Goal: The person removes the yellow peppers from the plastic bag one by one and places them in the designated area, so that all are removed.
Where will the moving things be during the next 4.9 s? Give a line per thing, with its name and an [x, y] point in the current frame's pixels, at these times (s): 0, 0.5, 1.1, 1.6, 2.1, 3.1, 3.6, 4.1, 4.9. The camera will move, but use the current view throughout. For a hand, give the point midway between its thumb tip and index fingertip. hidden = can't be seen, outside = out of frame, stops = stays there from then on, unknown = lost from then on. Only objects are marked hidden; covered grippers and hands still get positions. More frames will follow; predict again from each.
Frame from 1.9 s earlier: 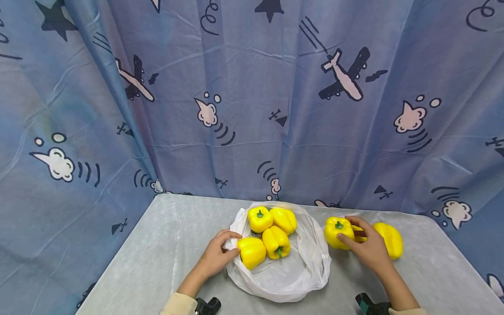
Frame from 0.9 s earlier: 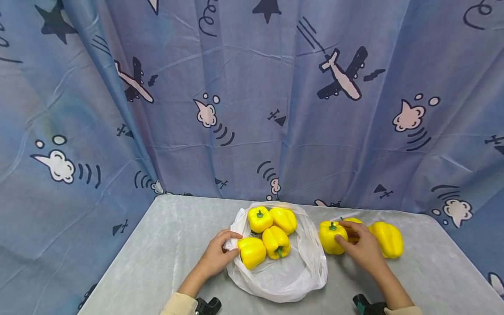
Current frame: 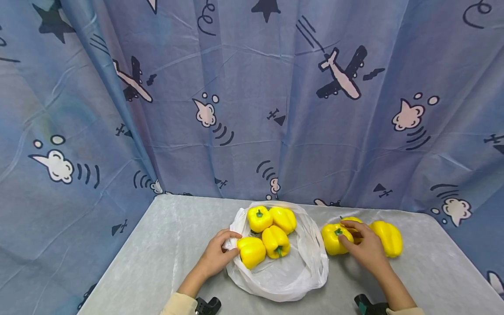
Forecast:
right hand: [348, 228] [348, 224] [337, 220] [322, 223] [303, 229] [286, 240] stops

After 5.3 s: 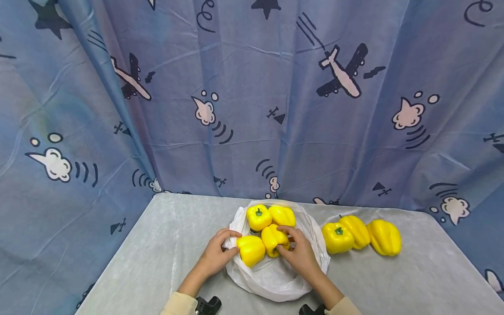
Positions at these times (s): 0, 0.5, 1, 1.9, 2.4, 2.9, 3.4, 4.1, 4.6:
yellow bell pepper: [275, 241] [275, 240] [275, 240] [277, 240] [283, 238] [293, 238] [311, 241] [340, 256] [351, 267]
right hand: [286, 237] [286, 236] [287, 235] [292, 231] [299, 230] [309, 230] [328, 234] [359, 245] [369, 257]

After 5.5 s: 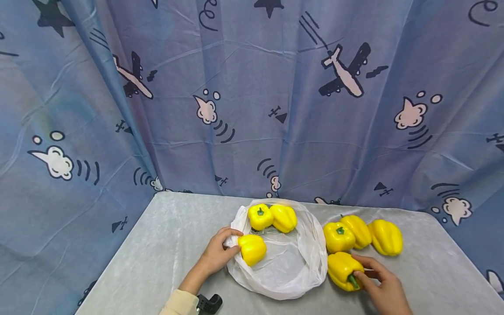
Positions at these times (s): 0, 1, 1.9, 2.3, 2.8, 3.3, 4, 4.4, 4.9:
right hand: [360, 262] [355, 265] [353, 257] [350, 246] [342, 240] [319, 235] [283, 237] [272, 239] [263, 241]

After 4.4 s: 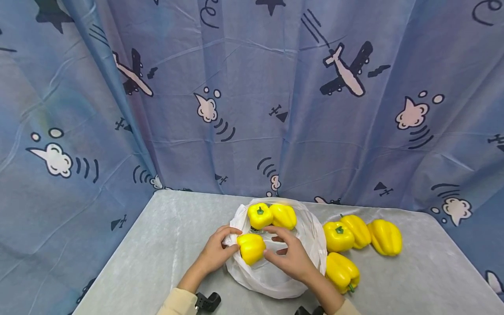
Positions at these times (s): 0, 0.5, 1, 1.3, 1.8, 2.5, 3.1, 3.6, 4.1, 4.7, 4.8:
yellow bell pepper: [252, 249] [252, 249] [252, 248] [252, 248] [252, 248] [253, 247] [256, 248] [261, 246] [267, 239] [283, 235] [286, 235]
right hand: [272, 239] [263, 241] [259, 243] [257, 243] [256, 244] [257, 245] [262, 244] [267, 242] [273, 235] [290, 230] [293, 230]

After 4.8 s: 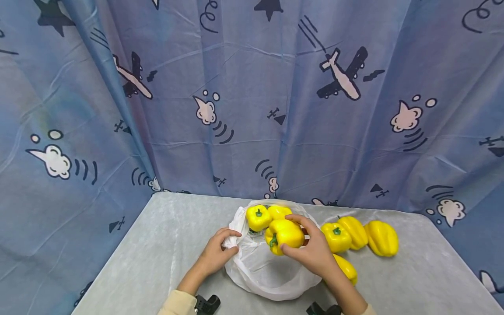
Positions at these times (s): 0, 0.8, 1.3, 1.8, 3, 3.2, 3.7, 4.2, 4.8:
yellow bell pepper: [284, 236] [320, 237] [343, 237] [367, 245] [371, 257] [370, 257] [367, 259] stops
right hand: [292, 231] [326, 231] [349, 230] [368, 236] [375, 248] [374, 249] [372, 250] stops

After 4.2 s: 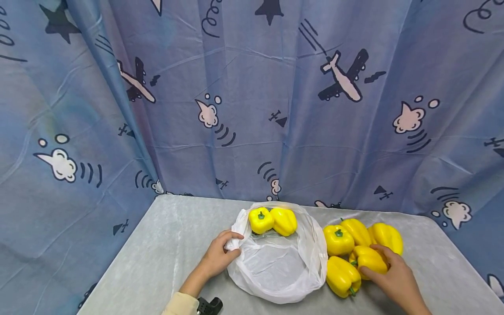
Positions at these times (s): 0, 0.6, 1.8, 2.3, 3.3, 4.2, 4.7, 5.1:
right hand: [373, 254] [373, 253] [364, 232] [348, 219] [307, 217] [297, 215] [293, 217] [292, 219]

